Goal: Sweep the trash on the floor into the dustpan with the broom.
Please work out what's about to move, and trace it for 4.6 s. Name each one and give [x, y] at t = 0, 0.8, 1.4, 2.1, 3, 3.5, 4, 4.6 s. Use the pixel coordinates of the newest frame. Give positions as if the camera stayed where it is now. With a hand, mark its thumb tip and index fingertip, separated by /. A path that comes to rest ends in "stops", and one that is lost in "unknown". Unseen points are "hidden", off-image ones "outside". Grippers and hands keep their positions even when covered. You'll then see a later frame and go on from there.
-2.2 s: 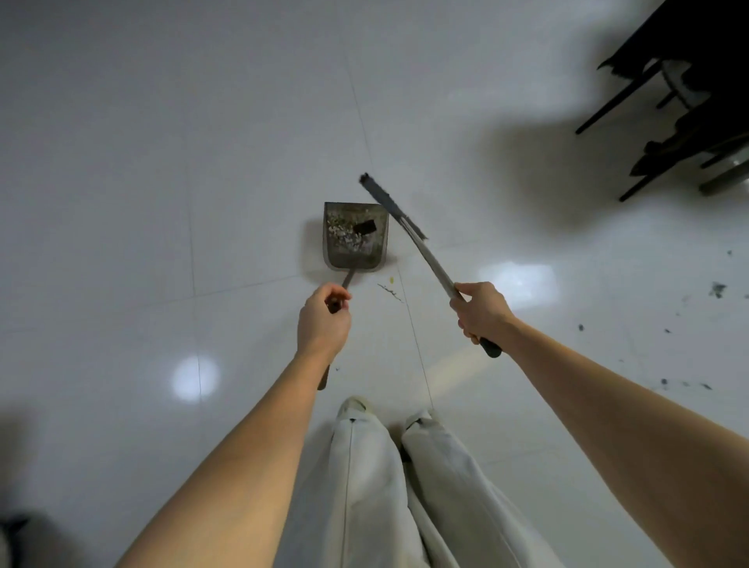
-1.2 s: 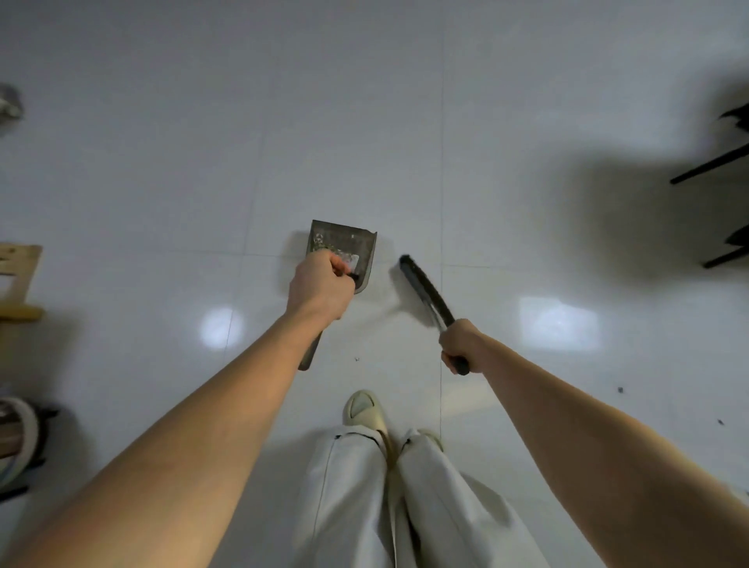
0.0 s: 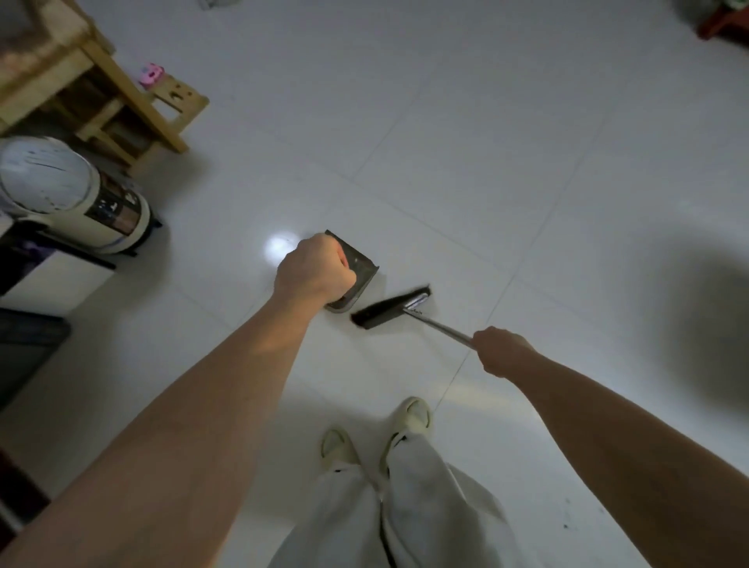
gray long-handled dustpan: [358, 272] [383, 345] [373, 346] [300, 384] [228, 491] outside outside outside
broom with metal handle and dark bristles: [419, 316] [463, 306] [425, 313] [352, 353] [362, 413] [479, 521] [471, 509] [417, 544]
left hand: [334, 269]/[344, 266] [348, 315]/[360, 321] [338, 312]/[347, 321] [284, 337]/[292, 342] [199, 469]/[216, 472] outside outside outside
right hand: [493, 352]/[481, 347] [504, 357]/[495, 362] [473, 365]/[467, 352] [408, 389]/[404, 392] [421, 443]/[418, 440] outside/[558, 565] outside outside

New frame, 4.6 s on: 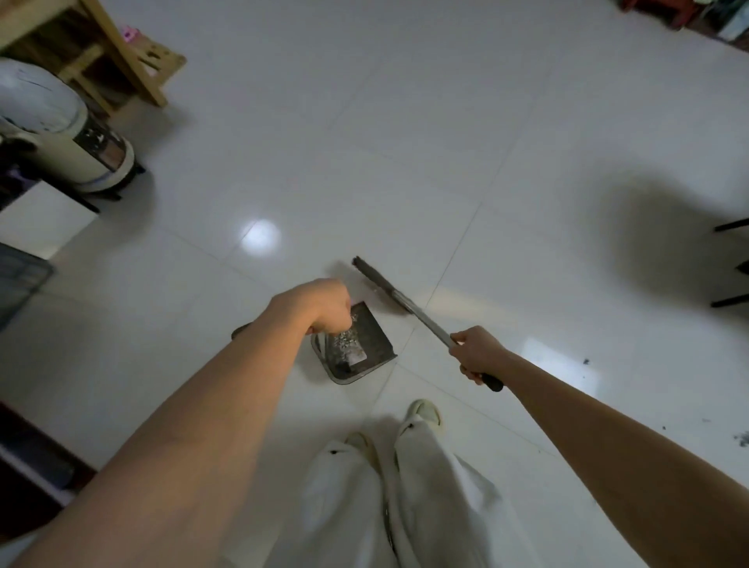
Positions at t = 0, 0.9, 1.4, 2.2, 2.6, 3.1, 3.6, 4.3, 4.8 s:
gray long-handled dustpan: [355, 345] [525, 408] outside outside outside outside outside outside outside
broom with metal handle and dark bristles: [413, 307] [622, 421] outside outside outside outside outside outside outside
left hand: [329, 318]/[338, 328] [503, 378]/[507, 387] [707, 378]/[714, 376] outside outside outside outside outside outside
right hand: [461, 351]/[451, 352] [635, 518]/[632, 519] outside [713, 558]/[714, 547] outside outside outside outside outside

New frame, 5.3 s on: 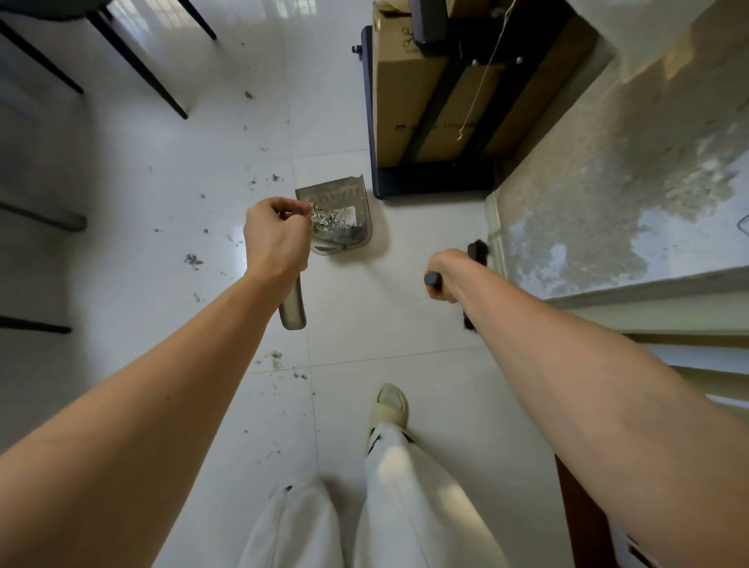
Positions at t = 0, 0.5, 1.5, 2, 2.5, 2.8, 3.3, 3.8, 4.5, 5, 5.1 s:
gray long-handled dustpan: [336, 217] [297, 204] [168, 462] outside outside outside outside outside outside outside outside
broom with metal handle and dark bristles: [475, 255] [397, 252] [281, 519] outside outside outside [622, 534] outside outside outside outside
left hand: [297, 225]/[313, 212] [267, 218]/[275, 196] [139, 482]/[167, 453] outside outside outside outside outside outside outside outside
right hand: [438, 275]/[437, 273] [409, 312]/[408, 314] [333, 567]/[326, 551] outside outside outside outside outside outside outside outside

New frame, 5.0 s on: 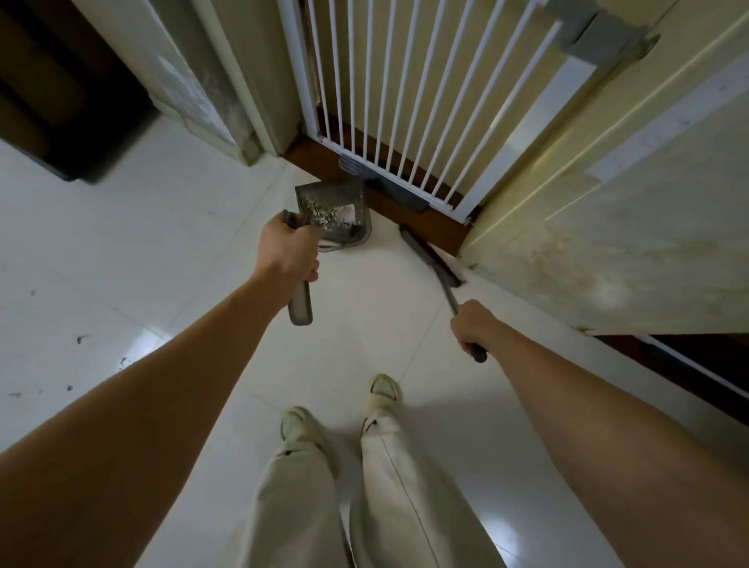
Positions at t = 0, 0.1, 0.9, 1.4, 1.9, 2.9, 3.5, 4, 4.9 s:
gray long-handled dustpan: [334, 217] [346, 227] [267, 244] outside outside outside outside outside outside
broom with metal handle and dark bristles: [442, 279] [429, 293] [410, 323] [160, 459] [86, 430] outside outside outside outside
left hand: [311, 235]/[313, 232] [326, 235]/[327, 235] [244, 271]/[248, 265] outside outside outside outside outside outside
right hand: [461, 340]/[457, 343] [449, 353]/[447, 350] [439, 386]/[438, 389] [176, 514]/[190, 504] [115, 505]/[122, 504] [43, 532]/[9, 550] outside outside outside

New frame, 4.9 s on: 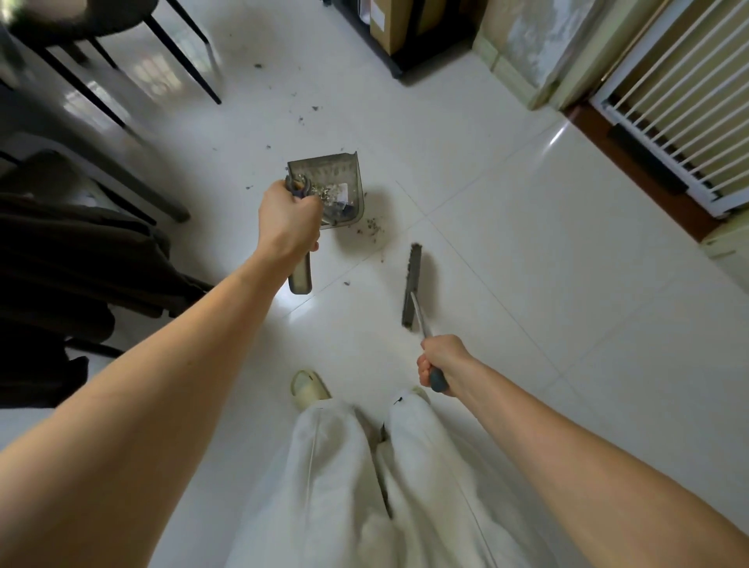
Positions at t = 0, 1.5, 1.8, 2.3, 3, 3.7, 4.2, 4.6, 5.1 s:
gray long-handled dustpan: [328, 191] [156, 91] [192, 50] outside outside outside outside outside outside
broom with metal handle and dark bristles: [415, 302] [328, 202] [316, 137] [302, 62] [291, 72] [365, 5] outside outside outside
left hand: [304, 209]/[306, 204] [136, 106]/[132, 100] [166, 63]/[167, 59] [177, 3]/outside outside outside outside outside outside
right hand: [430, 356]/[422, 353] [326, 229]/[316, 220] [309, 167]/[301, 158] [333, 93]/[323, 84] [303, 103]/[291, 89] [368, 39]/[364, 24] [368, 16]/[359, 13] outside outside

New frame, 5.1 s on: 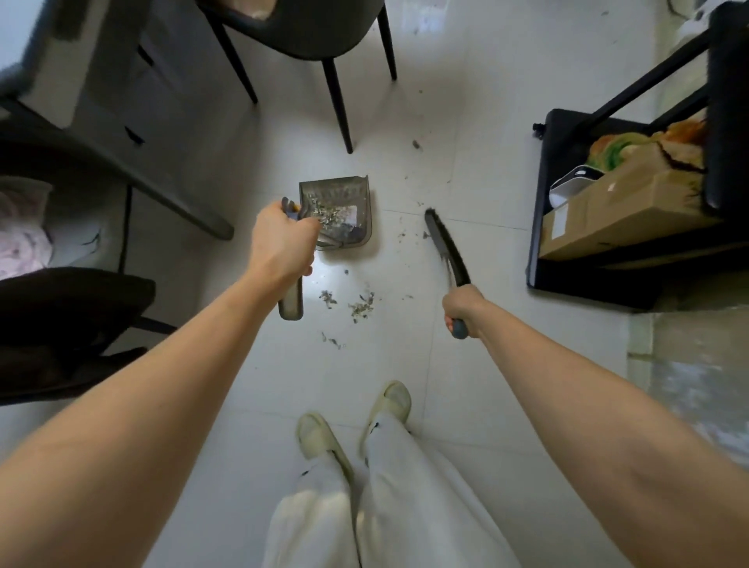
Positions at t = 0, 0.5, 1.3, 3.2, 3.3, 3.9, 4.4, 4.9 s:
gray long-handled dustpan: [336, 213] [230, 306] [97, 559] outside outside [206, 526] [207, 497] [210, 483]
broom with metal handle and dark bristles: [448, 260] [370, 325] [221, 549] [253, 429] [256, 416] [331, 387] [303, 367] [331, 353]
left hand: [304, 226]/[305, 220] [176, 315]/[178, 311] outside outside outside [250, 524]/[245, 524] [227, 518]/[227, 525] [222, 491]/[218, 489]
right hand: [456, 308]/[447, 310] [424, 372]/[422, 380] [274, 511]/[269, 515] [303, 380]/[311, 392] [319, 367]/[328, 369] [377, 314]/[373, 318] [374, 320]/[368, 315] [399, 313]/[398, 309]

